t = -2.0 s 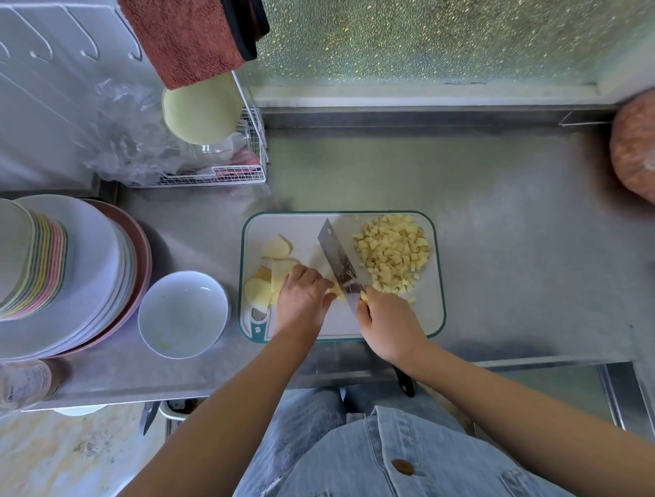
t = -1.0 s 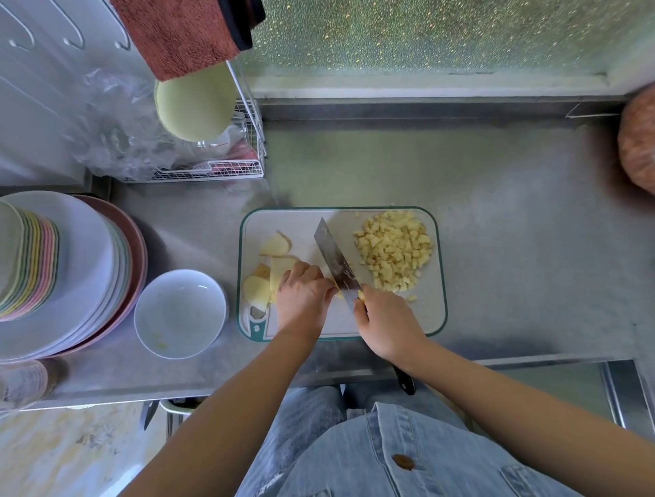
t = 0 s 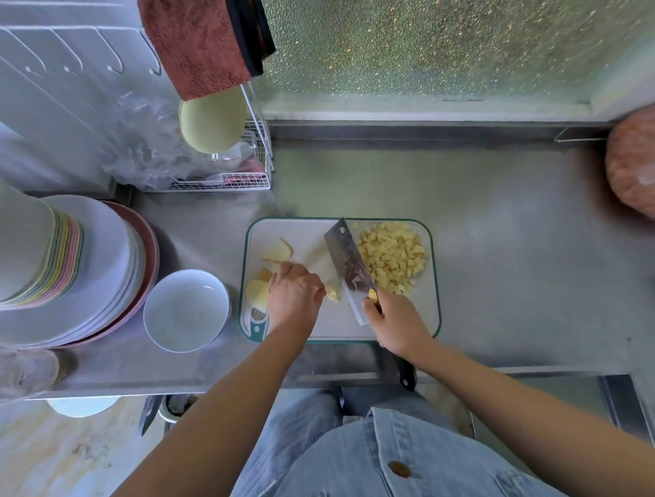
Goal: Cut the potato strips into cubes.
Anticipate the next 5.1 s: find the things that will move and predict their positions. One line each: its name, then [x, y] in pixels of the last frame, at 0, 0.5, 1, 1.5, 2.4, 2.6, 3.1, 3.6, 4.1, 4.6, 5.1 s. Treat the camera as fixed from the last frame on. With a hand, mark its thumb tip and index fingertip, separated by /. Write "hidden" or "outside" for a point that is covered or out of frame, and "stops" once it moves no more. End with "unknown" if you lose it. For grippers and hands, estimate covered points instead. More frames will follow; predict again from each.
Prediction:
cleaver with black handle: [355, 278] [348, 295] [356, 286] [352, 286] [339, 279] [331, 287] [347, 274] [359, 277] [371, 280] [360, 282] [359, 275]
bunch of potato strips: [331, 293] [314, 286] [315, 287] [326, 290] [324, 294] [323, 297] [323, 296] [322, 295] hidden hidden hidden
left hand: [318, 299]/[317, 294] [303, 313]/[305, 299] [308, 311]/[310, 298] [310, 302]/[311, 292] [318, 309]/[316, 302] [318, 312]/[317, 304] [313, 313]/[317, 310] [307, 313]/[309, 304] [300, 302]/[299, 285] [302, 302]/[299, 284] [336, 260]/[342, 273]
right hand: [365, 298]/[378, 313] [361, 318]/[372, 331] [368, 309]/[377, 321] [369, 307]/[385, 320] [356, 302]/[362, 312] [351, 308]/[355, 312] [359, 295]/[366, 309] [371, 298]/[379, 312] [384, 299]/[394, 315] [375, 306]/[389, 321] [375, 299]/[379, 287]

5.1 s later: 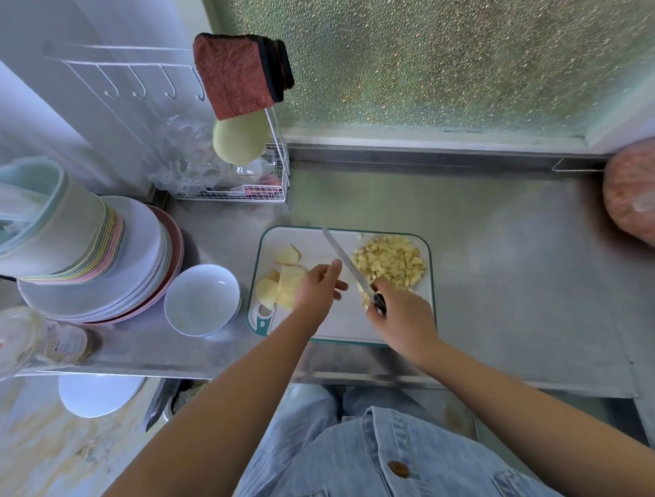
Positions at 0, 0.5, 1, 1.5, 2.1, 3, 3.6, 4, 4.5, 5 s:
cleaver with black handle: [357, 276] [345, 280] [329, 267] [336, 265] [337, 267] [338, 264] [339, 263] [338, 263] [341, 263] [350, 273]
stack of potato slices: [291, 280] [291, 280] [291, 280] [291, 280] [291, 280] [296, 283] [299, 288] [300, 290] [308, 276] [333, 292]
left hand: [337, 261]/[342, 274] [321, 274]/[335, 278] [310, 264]/[323, 266] [272, 278]/[282, 262] [292, 285]/[291, 261] [292, 274]/[295, 266] [294, 270]/[298, 268] [301, 285]/[292, 271] [312, 279]/[306, 270] [328, 290]/[324, 286]
right hand: [371, 298]/[375, 288] [372, 303]/[356, 288] [348, 302]/[342, 277] [354, 288]/[357, 296] [354, 290]/[359, 296] [356, 292]/[361, 297] [356, 292]/[361, 297] [355, 291]/[361, 298] [359, 288]/[367, 297] [372, 298]/[383, 306]

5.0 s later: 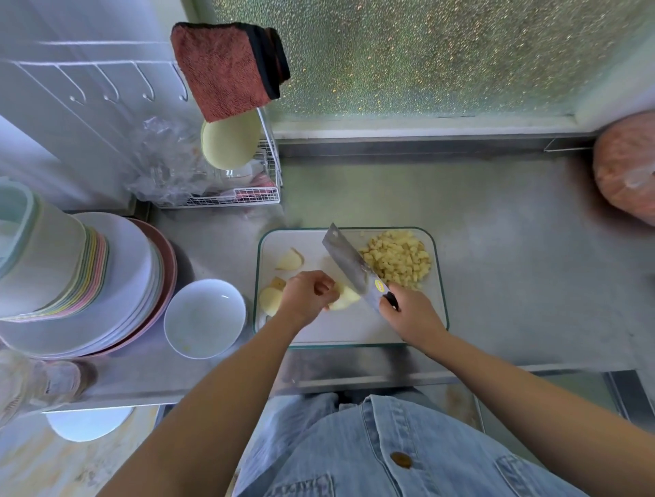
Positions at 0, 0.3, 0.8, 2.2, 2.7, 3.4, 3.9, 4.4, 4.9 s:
cleaver with black handle: [360, 275] [365, 276] [363, 285] [365, 282] [365, 284] [366, 283] [357, 285] [360, 280] [355, 287]
left hand: [337, 294]/[333, 290] [317, 305]/[330, 299] [344, 297]/[329, 275] [348, 314]/[338, 295] [349, 301]/[339, 280] [344, 309]/[335, 289] [338, 323]/[335, 311] [341, 305]/[337, 296] [341, 303]/[337, 295]
right hand: [384, 299]/[399, 307] [388, 300]/[403, 308] [384, 312]/[396, 320] [385, 310]/[393, 319] [384, 315]/[391, 322] [386, 311]/[395, 322] [376, 315]/[382, 320] [379, 308]/[387, 317] [374, 314]/[384, 326]

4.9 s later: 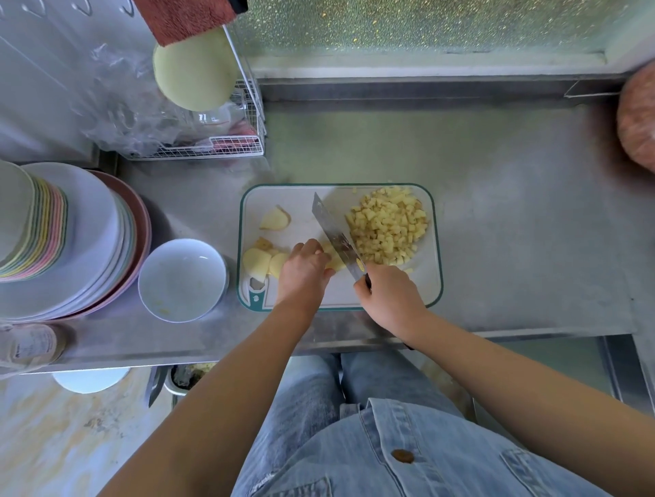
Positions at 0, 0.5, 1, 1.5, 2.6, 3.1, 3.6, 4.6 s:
cleaver with black handle: [344, 249] [341, 242] [340, 247] [335, 249] [333, 249] [332, 239] [327, 247] [324, 254]
left hand: [329, 265]/[325, 257] [330, 267]/[327, 256] [322, 259]/[317, 256] [319, 262]/[317, 258] [316, 262]/[319, 260] [316, 261]/[317, 265] [314, 266]/[316, 272] [313, 272]/[314, 276]
right hand: [364, 277]/[373, 290] [361, 272]/[369, 284] [362, 277]/[370, 290] [354, 277]/[358, 281] [355, 275]/[360, 282] [349, 266]/[352, 271] [351, 272]/[357, 279] [347, 276]/[351, 281]

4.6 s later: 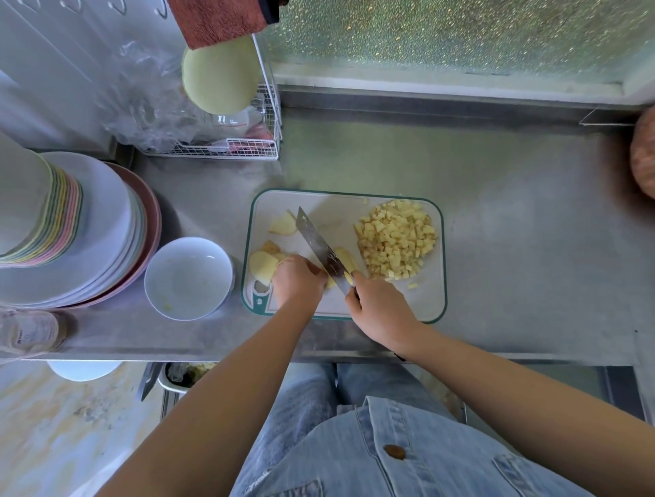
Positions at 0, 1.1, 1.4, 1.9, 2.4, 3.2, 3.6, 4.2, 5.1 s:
cleaver with black handle: [331, 262] [377, 240] [379, 241] [371, 245] [360, 249] [356, 254] [351, 244] [357, 246] [349, 246]
stack of potato slices: [340, 265] [351, 266] [354, 266] [347, 270] [332, 270] [331, 272] [336, 261] stops
left hand: [318, 280]/[319, 283] [326, 275]/[358, 246] [332, 266]/[356, 250] [330, 272]/[347, 253] [336, 275]/[322, 256] [325, 295]/[322, 272] [336, 270]/[326, 262] [329, 264]/[327, 252] [326, 271]/[328, 265]
right hand: [352, 286]/[356, 292] [390, 269]/[401, 280] [392, 273]/[406, 285] [386, 273]/[400, 285] [377, 276]/[386, 288] [373, 284]/[383, 293] [368, 273]/[376, 283] [372, 275]/[383, 284] [369, 275]/[373, 282]

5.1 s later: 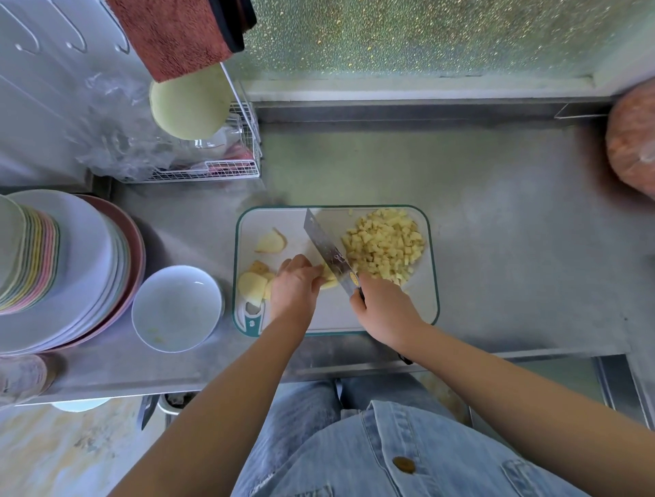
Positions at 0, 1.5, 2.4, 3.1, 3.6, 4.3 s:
cleaver with black handle: [337, 261] [335, 257] [331, 257] [319, 264] [316, 267] [318, 258]
stack of potato slices: [327, 278] [323, 280] [320, 281] [318, 284] [312, 286] [312, 286]
left hand: [317, 286]/[319, 280] [318, 296]/[313, 281] [318, 293]/[311, 272] [312, 301]/[312, 290] [310, 300]/[303, 291] [306, 294]/[302, 288]
right hand: [359, 288]/[363, 296] [353, 288]/[361, 298] [346, 288]/[350, 294] [338, 292]/[340, 291] [337, 296]/[340, 296] [337, 289]/[341, 292]

